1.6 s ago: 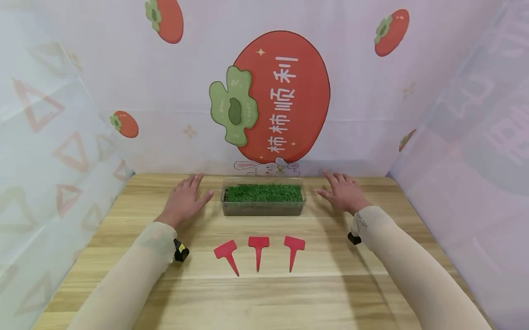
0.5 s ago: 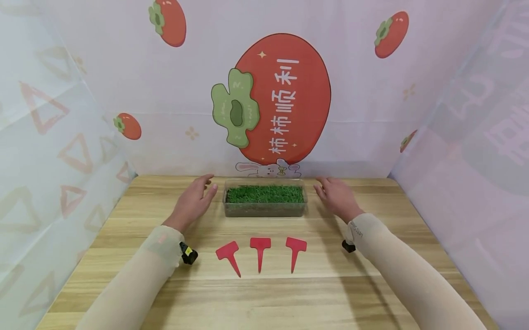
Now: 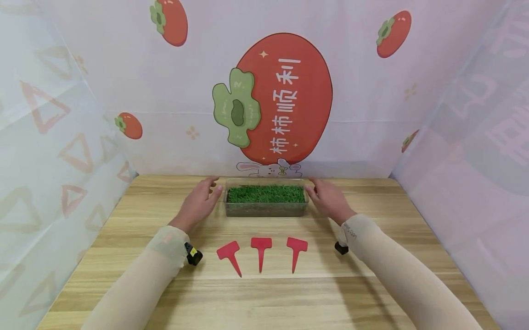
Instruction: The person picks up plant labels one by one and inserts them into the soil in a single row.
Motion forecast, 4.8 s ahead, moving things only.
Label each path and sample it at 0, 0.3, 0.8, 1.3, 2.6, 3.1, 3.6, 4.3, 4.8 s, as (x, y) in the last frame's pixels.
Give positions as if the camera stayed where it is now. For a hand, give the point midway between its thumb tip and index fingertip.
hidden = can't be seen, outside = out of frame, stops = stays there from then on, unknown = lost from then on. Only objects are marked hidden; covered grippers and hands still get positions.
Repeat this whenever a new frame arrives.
left hand: (216, 183) (219, 182) (223, 183) (224, 184) (224, 186) (224, 188) (224, 191) stops

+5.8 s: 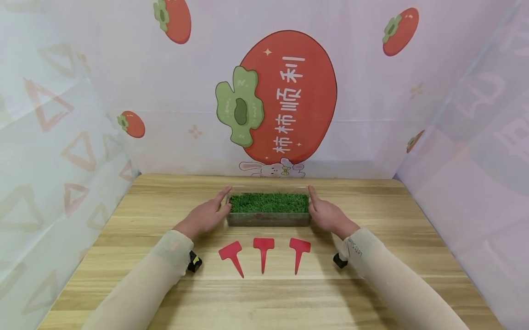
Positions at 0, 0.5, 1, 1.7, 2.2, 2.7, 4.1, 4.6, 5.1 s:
right hand: (306, 193) (306, 192) (304, 193) (297, 205) (289, 229) (288, 248) (287, 253) (285, 252) (286, 246)

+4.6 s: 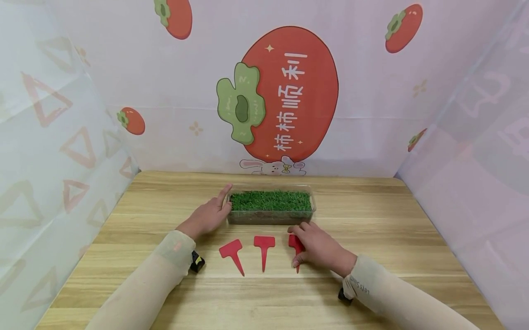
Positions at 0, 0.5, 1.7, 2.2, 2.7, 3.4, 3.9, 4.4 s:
red T-shaped plant label: (297, 247) (297, 246) (300, 233) (299, 218) (299, 200) (300, 191) stops
right hand: (286, 250) (287, 244) (294, 229) (296, 215) (298, 195) (298, 188) (296, 189) (292, 191)

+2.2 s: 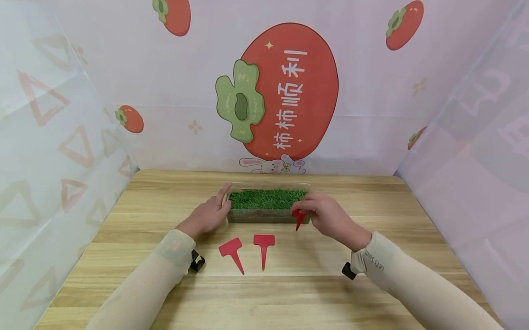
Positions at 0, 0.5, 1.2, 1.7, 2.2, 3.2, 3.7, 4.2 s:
red T-shaped plant label: (299, 216) (299, 198) (300, 189) (300, 190) (297, 192) stops
right hand: (296, 213) (298, 193) (298, 186) (296, 187) (292, 190) (289, 192) stops

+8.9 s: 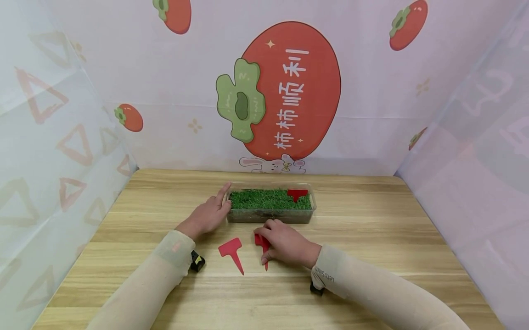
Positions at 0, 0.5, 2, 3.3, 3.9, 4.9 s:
red T-shaped plant label: (264, 245) (264, 245) (267, 246) (270, 224) (270, 202) (273, 188)
right hand: (252, 248) (252, 248) (259, 242) (264, 221) (265, 200) (268, 185)

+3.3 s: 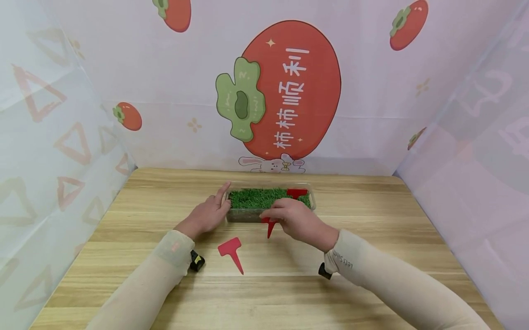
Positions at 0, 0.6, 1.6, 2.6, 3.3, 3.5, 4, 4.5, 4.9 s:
red T-shaped plant label: (270, 224) (270, 202) (273, 187) (271, 189) (270, 193) stops
right hand: (264, 221) (265, 199) (267, 185) (265, 187) (263, 191) stops

